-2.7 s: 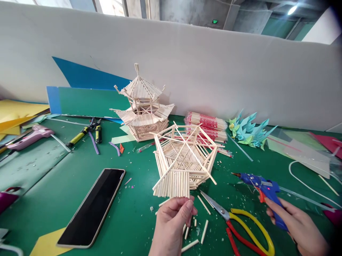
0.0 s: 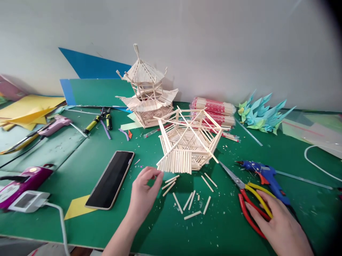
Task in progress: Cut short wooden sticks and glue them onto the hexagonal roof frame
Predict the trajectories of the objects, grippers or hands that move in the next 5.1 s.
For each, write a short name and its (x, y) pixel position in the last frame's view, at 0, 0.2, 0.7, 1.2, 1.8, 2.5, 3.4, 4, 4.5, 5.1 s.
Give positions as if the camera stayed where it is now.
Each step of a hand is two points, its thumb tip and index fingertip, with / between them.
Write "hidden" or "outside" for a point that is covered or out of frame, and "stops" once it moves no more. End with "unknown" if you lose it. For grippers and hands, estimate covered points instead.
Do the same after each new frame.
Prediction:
short wooden stick: (172, 178) (173, 178) (172, 175) (197, 196) (198, 171) (193, 164) stops
left hand: (162, 175)/(163, 178) (172, 179)/(174, 180) (168, 179)/(169, 187) (199, 196)/(197, 201) (187, 184)/(188, 189) (177, 170)/(176, 179) (179, 170)/(177, 178) (179, 170)/(177, 177) (181, 172)/(180, 177) (186, 177)/(186, 176)
right hand: (252, 205)/(256, 192) (251, 201)/(255, 188) (220, 192)/(218, 183) (199, 202)/(199, 207) (197, 172)/(202, 186) (192, 165)/(198, 176) (191, 163)/(196, 175) stops

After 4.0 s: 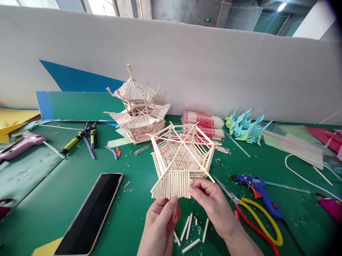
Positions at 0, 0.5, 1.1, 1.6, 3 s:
left hand: (177, 197)/(175, 205) (179, 198)/(178, 204) (185, 205)/(184, 203) (189, 207)/(187, 205) outside
right hand: (189, 187)/(195, 201) (189, 186)/(194, 199) (189, 187)/(194, 201) (188, 187)/(193, 200) outside

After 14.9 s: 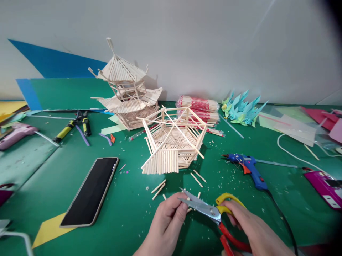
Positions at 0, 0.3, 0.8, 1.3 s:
left hand: (188, 202)/(196, 209) (188, 203)/(196, 209) (191, 206)/(199, 213) (179, 198)/(186, 201)

